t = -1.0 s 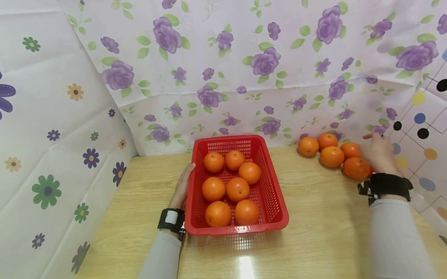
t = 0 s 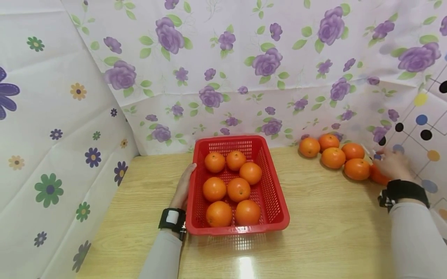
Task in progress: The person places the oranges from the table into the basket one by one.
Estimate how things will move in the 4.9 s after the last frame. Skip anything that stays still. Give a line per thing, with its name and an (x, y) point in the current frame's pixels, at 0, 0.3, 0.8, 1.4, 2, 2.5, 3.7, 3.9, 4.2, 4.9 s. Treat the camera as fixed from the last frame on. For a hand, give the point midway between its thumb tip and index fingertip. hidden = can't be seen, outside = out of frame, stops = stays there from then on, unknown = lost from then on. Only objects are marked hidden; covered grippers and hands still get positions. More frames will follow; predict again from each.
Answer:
orange: (381, 174) (381, 174) (381, 171) (381, 172) (380, 172) (385, 165) (372, 134) (363, 134) (351, 131) (312, 126)
right hand: (371, 156) (369, 160) (370, 162) (370, 163) (370, 162) (375, 157) (361, 125) (351, 123) (338, 122) (300, 118)

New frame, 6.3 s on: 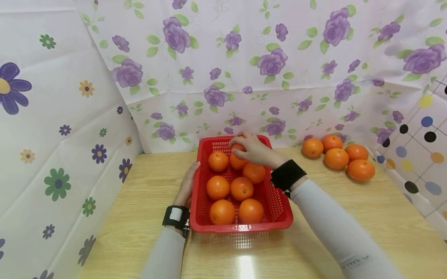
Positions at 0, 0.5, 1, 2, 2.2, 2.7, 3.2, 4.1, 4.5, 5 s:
orange: (240, 150) (230, 160) (231, 168) (230, 172) stops
right hand: (229, 150) (222, 163) (219, 171) (220, 173) (221, 174) (224, 171) (224, 168) (242, 142) (269, 129) (297, 128)

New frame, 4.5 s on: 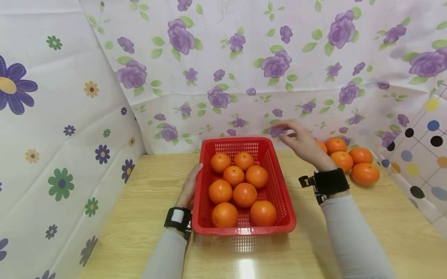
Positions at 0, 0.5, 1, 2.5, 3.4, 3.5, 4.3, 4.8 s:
orange: (365, 174) (365, 174) (365, 174) (362, 173) (363, 171) (363, 170) (336, 148) (317, 150)
right hand: (272, 131) (301, 130) (318, 135) (357, 163) (355, 164) (356, 163) (327, 143) (309, 145)

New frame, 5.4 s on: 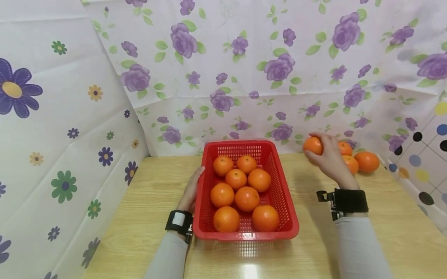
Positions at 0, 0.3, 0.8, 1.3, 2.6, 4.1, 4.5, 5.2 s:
orange: (314, 146) (302, 142) (281, 137) (261, 139) (256, 150) (260, 158) stops
right hand: (303, 142) (292, 138) (271, 135) (251, 138) (246, 150) (249, 154) (248, 149) (261, 135)

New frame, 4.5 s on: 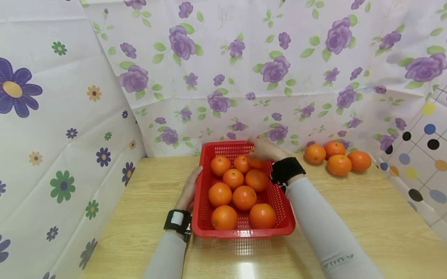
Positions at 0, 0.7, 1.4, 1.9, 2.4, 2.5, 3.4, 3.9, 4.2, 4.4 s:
right hand: (245, 149) (258, 135) (279, 130) (298, 130) (317, 133) (320, 135) (324, 154) (325, 157) (325, 159) (325, 162)

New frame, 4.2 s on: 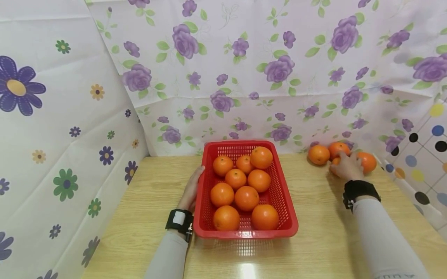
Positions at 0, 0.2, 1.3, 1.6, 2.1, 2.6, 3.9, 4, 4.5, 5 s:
orange: (342, 166) (341, 167) (341, 167) (342, 163) (336, 150) (321, 141) (260, 137) (255, 139) (235, 151) (222, 164)
right hand: (330, 160) (329, 163) (327, 164) (329, 157) (322, 142) (309, 132) (251, 135) (246, 137) (226, 151) (214, 164)

